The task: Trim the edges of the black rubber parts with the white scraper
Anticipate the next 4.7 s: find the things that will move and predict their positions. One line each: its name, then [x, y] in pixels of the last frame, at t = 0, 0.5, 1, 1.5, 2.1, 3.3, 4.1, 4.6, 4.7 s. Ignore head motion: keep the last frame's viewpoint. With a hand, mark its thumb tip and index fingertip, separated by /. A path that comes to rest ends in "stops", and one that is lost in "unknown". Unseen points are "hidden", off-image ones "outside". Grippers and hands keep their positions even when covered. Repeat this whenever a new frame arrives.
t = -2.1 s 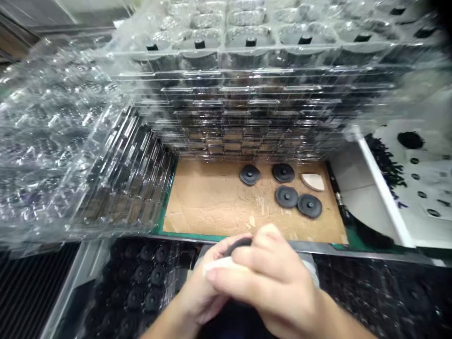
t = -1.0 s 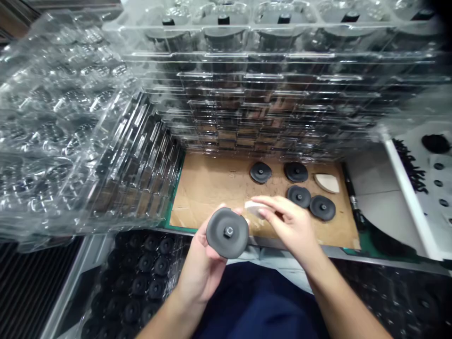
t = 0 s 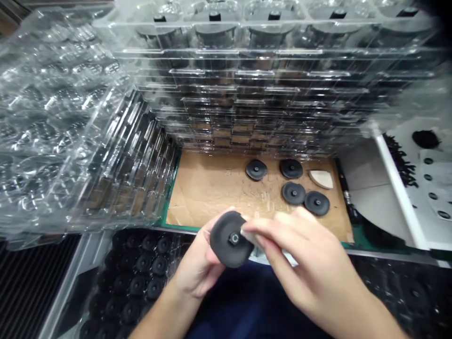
black rubber disc: [232, 239] [227, 237] [241, 263] [234, 264] [211, 213] [228, 226] [221, 212] [226, 223] [228, 220]
white wedge-shaped scraper: [250, 235] [252, 257] [255, 242] [209, 239] [237, 236] [250, 228] [253, 212] [233, 245] [236, 236]
left hand: [220, 257]/[235, 214] [214, 245]/[230, 211] [241, 262]/[255, 244] [226, 249]/[248, 234] [199, 216]/[209, 195] [226, 235]/[224, 204] [210, 213]/[217, 195] [232, 237]/[233, 203] [231, 234]/[232, 203]
right hand: [257, 239]/[238, 238] [257, 243]/[248, 237] [261, 237]/[234, 239] [243, 249]/[216, 249] [244, 228]/[237, 226] [257, 236]/[242, 228] [255, 211]/[247, 206] [239, 239]/[220, 234] [237, 239]/[219, 235]

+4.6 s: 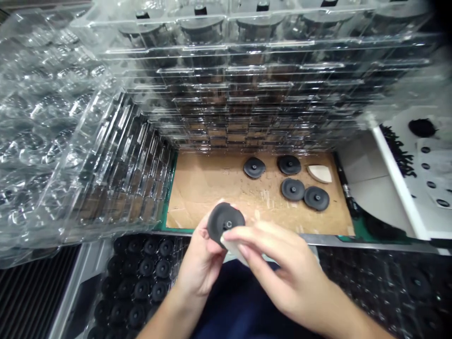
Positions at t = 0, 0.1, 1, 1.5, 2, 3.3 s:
black rubber disc: [225, 224] [227, 221] [219, 223] [222, 232] [222, 225] [239, 280]
white wedge-shaped scraper: [233, 247] [235, 238] [253, 246] [232, 231] [245, 262] hidden
left hand: [232, 238]/[231, 202] [230, 235]/[231, 203] [215, 225]/[215, 201] [220, 234]/[226, 209] [221, 234]/[221, 200] [224, 259]/[235, 226]
right hand: [239, 240]/[219, 236] [237, 240]/[218, 237] [249, 238]/[238, 241] [249, 236]/[232, 223] [248, 255]/[232, 251] [236, 246]/[213, 256]

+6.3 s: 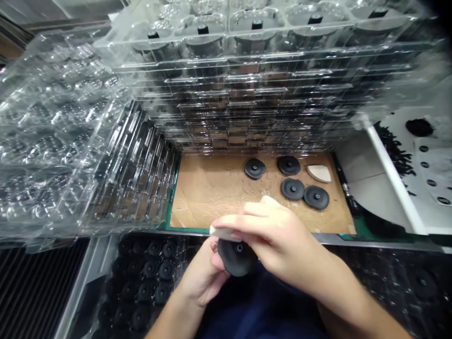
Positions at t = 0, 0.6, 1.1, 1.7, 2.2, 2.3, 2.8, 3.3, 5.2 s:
black rubber disc: [237, 255] [219, 216] [222, 213] [229, 224] [229, 221] [229, 223] [219, 216] [225, 213] hidden
white wedge-shaped scraper: [225, 233] [249, 211] [254, 195] [235, 226] [240, 234] [241, 239] [251, 213] [215, 232] [210, 248]
left hand: [239, 247]/[243, 234] [205, 218]/[212, 197] [216, 218]/[219, 199] [236, 231]/[235, 208] [234, 228]/[226, 199] [229, 229]/[225, 199] [211, 222]/[213, 196] [231, 235]/[222, 204] [235, 243]/[243, 226]
right hand: [227, 238]/[204, 237] [256, 210]/[247, 205] [252, 199]/[247, 186] [232, 225]/[216, 224] [257, 238]/[241, 228] [253, 237]/[238, 231] [252, 211]/[244, 210] [229, 235]/[211, 230] [236, 244]/[209, 250]

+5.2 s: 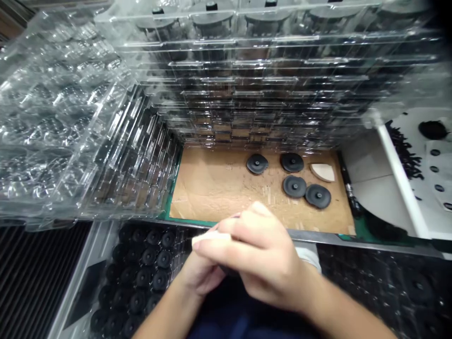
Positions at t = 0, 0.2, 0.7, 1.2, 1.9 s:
black rubber disc: hidden [220, 230] [221, 210] [221, 223] [217, 233]
white wedge-shaped scraper: [209, 238] [251, 209] [205, 226] [242, 234] [240, 193]
left hand: [234, 236]/[242, 220] [215, 238]/[220, 205] [217, 231]/[222, 206] [222, 233]/[221, 202] [195, 236]/[224, 210]
right hand: [235, 236]/[207, 241] [252, 207]/[240, 205] [228, 235]/[209, 220] [242, 231]/[228, 231] [239, 192]/[228, 189]

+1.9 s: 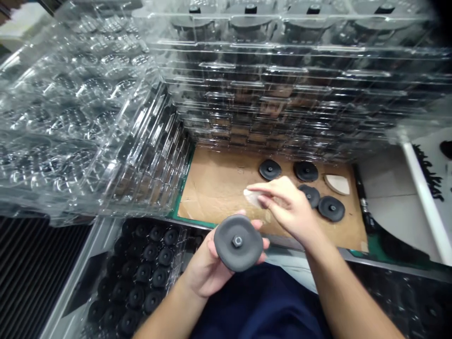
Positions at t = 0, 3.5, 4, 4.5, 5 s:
white wedge-shaped scraper: [254, 198] [245, 203] stops
black rubber disc: hidden hidden hidden outside [270, 242]
left hand: [217, 243]/[243, 217] [226, 200]/[234, 193] [227, 201]/[234, 194] [233, 199]/[237, 196] [273, 257]/[271, 218]

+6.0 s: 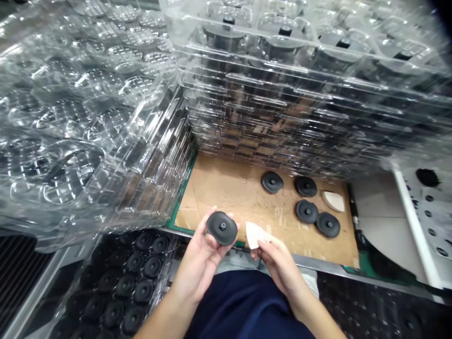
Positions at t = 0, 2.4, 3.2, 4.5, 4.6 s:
white wedge-shaped scraper: [256, 235] [232, 233] [253, 211] [271, 259] [269, 230]
black rubber disc: [222, 228] hidden [223, 223] [233, 233] [234, 242]
right hand: [255, 239]/[248, 248] [269, 232]/[244, 226] [256, 216]/[249, 208] [275, 246]/[259, 240] [280, 240]/[263, 233]

